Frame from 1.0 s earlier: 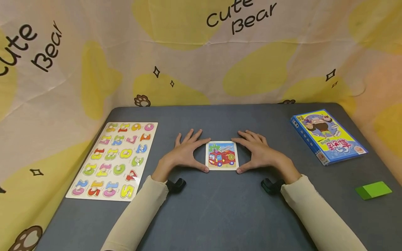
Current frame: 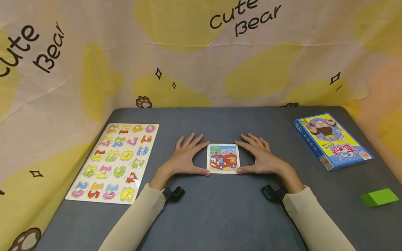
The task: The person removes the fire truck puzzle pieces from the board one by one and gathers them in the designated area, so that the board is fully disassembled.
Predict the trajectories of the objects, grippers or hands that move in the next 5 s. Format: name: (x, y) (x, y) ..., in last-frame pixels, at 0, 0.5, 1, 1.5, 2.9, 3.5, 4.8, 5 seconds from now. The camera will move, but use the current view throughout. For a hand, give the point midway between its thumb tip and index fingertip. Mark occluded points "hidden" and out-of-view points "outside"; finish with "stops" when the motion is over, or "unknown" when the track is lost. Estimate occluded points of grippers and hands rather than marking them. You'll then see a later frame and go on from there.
blue puzzle piece with ladder: (232, 150) (232, 150) (232, 150) (232, 150) (236, 157) stops
left hand: (207, 157) (212, 164) (216, 179) (216, 178) (212, 170) (215, 171) stops

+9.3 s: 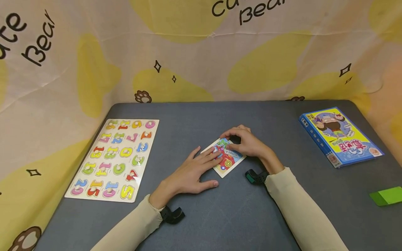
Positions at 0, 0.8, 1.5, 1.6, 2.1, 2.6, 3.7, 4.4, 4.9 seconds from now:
blue and green corner puzzle piece: (223, 142) (223, 142) (232, 130) (233, 127) (234, 125) (230, 118) (225, 115) stops
right hand: (221, 144) (220, 143) (230, 129) (231, 126) (232, 125) (229, 118) (228, 123) (237, 149) (233, 149)

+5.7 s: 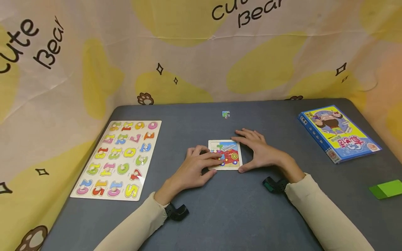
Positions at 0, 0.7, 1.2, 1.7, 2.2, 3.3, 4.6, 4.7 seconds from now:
left hand: (218, 166) (214, 159) (217, 161) (220, 167) (221, 173) stops
right hand: (232, 153) (233, 153) (232, 146) (229, 144) (223, 147) stops

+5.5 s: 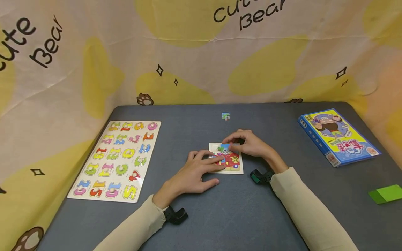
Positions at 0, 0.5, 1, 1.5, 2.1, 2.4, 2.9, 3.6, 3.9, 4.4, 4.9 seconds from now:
blue puzzle piece with green tab: (224, 148) (224, 148) (225, 143) (235, 130) (240, 119) stops
right hand: (223, 145) (223, 146) (224, 140) (234, 127) (240, 115) (240, 113) (239, 116) (240, 116) (240, 115) (240, 114) (241, 122)

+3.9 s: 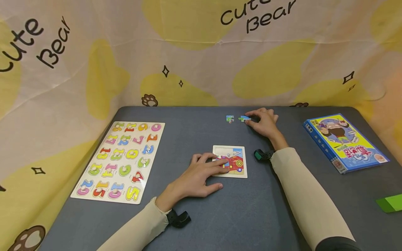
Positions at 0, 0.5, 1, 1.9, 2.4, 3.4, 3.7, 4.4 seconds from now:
right hand: (245, 118) (245, 117) (245, 125) (234, 155) (234, 157) (234, 158) (233, 153) (235, 153)

